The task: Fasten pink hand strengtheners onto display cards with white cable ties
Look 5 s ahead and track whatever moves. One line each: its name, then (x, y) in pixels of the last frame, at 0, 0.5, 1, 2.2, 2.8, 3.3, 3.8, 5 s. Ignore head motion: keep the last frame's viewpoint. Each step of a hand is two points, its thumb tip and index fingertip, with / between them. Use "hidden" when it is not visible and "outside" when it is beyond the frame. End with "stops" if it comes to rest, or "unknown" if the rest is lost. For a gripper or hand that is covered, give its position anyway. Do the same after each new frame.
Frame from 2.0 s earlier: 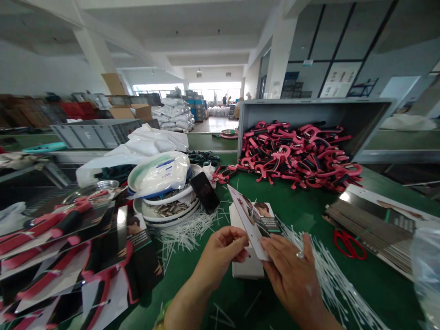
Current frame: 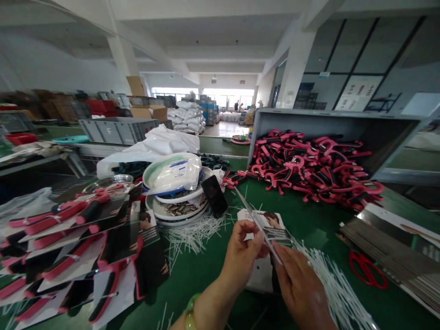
printed display card: (258, 225) (258, 229) (269, 232) (274, 251) stops
pink hand strengthener: hidden hidden hidden (275, 208) (263, 237) stops
white cable tie: (265, 241) (247, 245) (275, 259) (275, 259) hidden hidden hidden hidden
white cable tie: hidden (260, 235) (272, 245) (272, 245) (266, 236) (262, 229) (267, 227) (264, 226)
left hand: (265, 232)/(254, 232) (243, 238)/(244, 244) (252, 248)/(255, 251) (257, 268)/(257, 246) (250, 245)/(250, 231) (262, 229)/(261, 222) (268, 226)/(271, 227) (264, 224)/(267, 226)
right hand: (279, 264)/(271, 244) (264, 261)/(254, 250) (260, 186)/(258, 185) (283, 211)/(278, 209) (281, 238)/(274, 229) (276, 247)/(268, 246) (273, 232)/(270, 235) (267, 230)/(265, 234)

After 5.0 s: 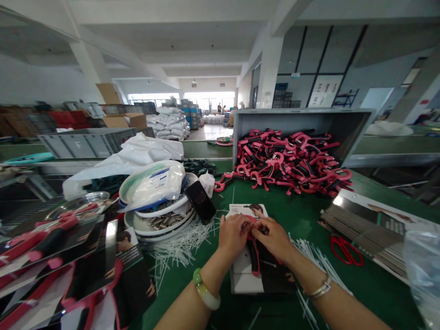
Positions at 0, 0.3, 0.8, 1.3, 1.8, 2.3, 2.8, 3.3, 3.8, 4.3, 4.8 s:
pink hand strengthener: (252, 235) (252, 233) (253, 240) (248, 241) (249, 240) (247, 243) (247, 243) (241, 232) stops
white cable tie: (250, 225) (252, 221) (253, 224) (248, 237) (249, 236) (258, 243) (257, 244) hidden hidden hidden hidden
left hand: (250, 223)/(253, 224) (251, 222)/(255, 224) (252, 224)/(256, 227) (237, 234)/(247, 231) (250, 235)/(249, 230) (234, 231)/(231, 224) (234, 256)/(228, 249) (230, 250)/(233, 248) (230, 250)/(236, 246) (231, 252)/(237, 247) (234, 251)/(237, 245)
right hand: (254, 229)/(252, 233) (254, 226)/(248, 223) (250, 230)/(247, 227) (257, 248)/(249, 251) (259, 249)/(251, 253) (274, 274)/(265, 270) (271, 270)/(264, 269) (241, 242)/(239, 247) (240, 244)/(237, 243) (239, 244)/(233, 236) (238, 247)/(229, 240)

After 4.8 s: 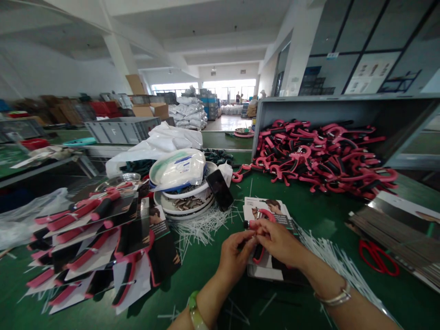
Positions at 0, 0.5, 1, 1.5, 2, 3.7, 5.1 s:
printed display card: (270, 235) (270, 235) (275, 226) (272, 231) (272, 231) (281, 240) (280, 240)
pink hand strengthener: (261, 223) (262, 221) (264, 217) (263, 218) (262, 221) (269, 226) (272, 226)
red scissors: (376, 257) (376, 257) (376, 257) (376, 257) (376, 257) (372, 250) (301, 238)
white cable tie: (255, 237) (252, 235) (252, 226) (252, 231) (253, 236) hidden hidden
left hand: (253, 239)/(256, 234) (251, 236)/(256, 240) (252, 223)/(252, 228) (260, 238)/(264, 235) (249, 241)/(249, 239) (271, 234)/(270, 234) (268, 227)/(267, 232)
right hand: (258, 236)/(249, 228) (257, 240)/(250, 238) (253, 230)/(250, 232) (259, 234)/(250, 236) (264, 239)/(254, 239) (364, 250)/(353, 238) (299, 236)/(290, 230)

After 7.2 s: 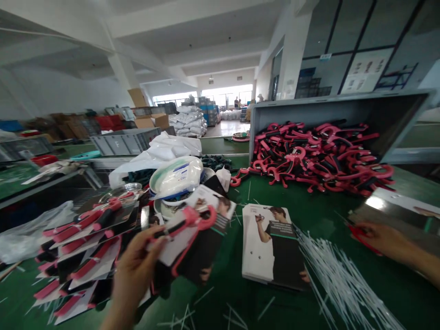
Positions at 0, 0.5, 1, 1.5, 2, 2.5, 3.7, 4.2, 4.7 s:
printed display card: (195, 234) (174, 235) (155, 236) (137, 237) stops
pink hand strengthener: (189, 225) (170, 227) (153, 229) (136, 231) stops
red scissors: (362, 236) (384, 249) stops
printed display card: (273, 243) (273, 243) (273, 243) (273, 243) (269, 242) (275, 242) (277, 251) (284, 251) (255, 239)
white cable tie: (167, 235) (151, 239) (134, 243) (117, 248) stops
white cable tie: hidden hidden hidden (315, 211) (315, 218) (320, 226) (285, 260) hidden hidden
right hand: (351, 230)/(349, 232) (330, 239)/(332, 242) (313, 238)/(313, 241) (321, 224)/(319, 228) (315, 228)/(310, 223) (310, 228)/(310, 233) (287, 253)/(275, 248) unknown

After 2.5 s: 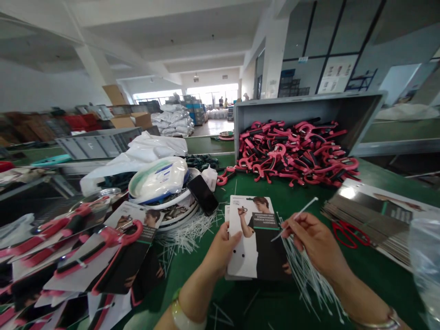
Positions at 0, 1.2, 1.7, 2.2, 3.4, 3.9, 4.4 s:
printed display card: (257, 237) (258, 245) (264, 244) (237, 236) (217, 233) (257, 240) (257, 239)
white cable tie: (296, 218) (266, 253) hidden hidden (229, 230) hidden hidden
left hand: (248, 231)/(239, 222) (257, 245)/(250, 229) (250, 248)/(252, 240) (229, 237)/(237, 241) (222, 234)/(222, 231) (236, 237)/(240, 232) (242, 237)/(245, 233)
right hand: (286, 220)/(288, 225) (267, 247)/(256, 243) unknown

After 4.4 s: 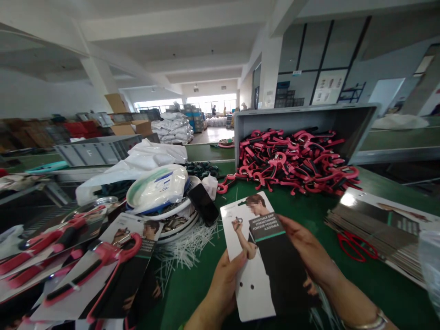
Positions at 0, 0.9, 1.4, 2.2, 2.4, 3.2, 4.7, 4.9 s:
printed display card: (263, 255) (249, 249) (248, 255) (250, 255) (250, 255) (248, 257) (265, 252) (265, 245)
white cable tie: hidden hidden hidden (272, 264) (255, 277) (264, 242) (278, 257) (273, 255)
left hand: (247, 253)/(250, 248) (241, 245)/(234, 228) (237, 249)/(232, 235) (239, 244)/(240, 238) (243, 245)/(241, 251) (232, 262)/(219, 267) (260, 279)/(262, 275) (253, 278)/(256, 269)
right hand: (283, 225)/(274, 217) (293, 223)/(295, 229) (303, 250)/(303, 258) (274, 274)/(277, 288) (261, 290)/(264, 303) (253, 249)/(257, 258) (289, 255)/(290, 238) (271, 301)/(266, 265)

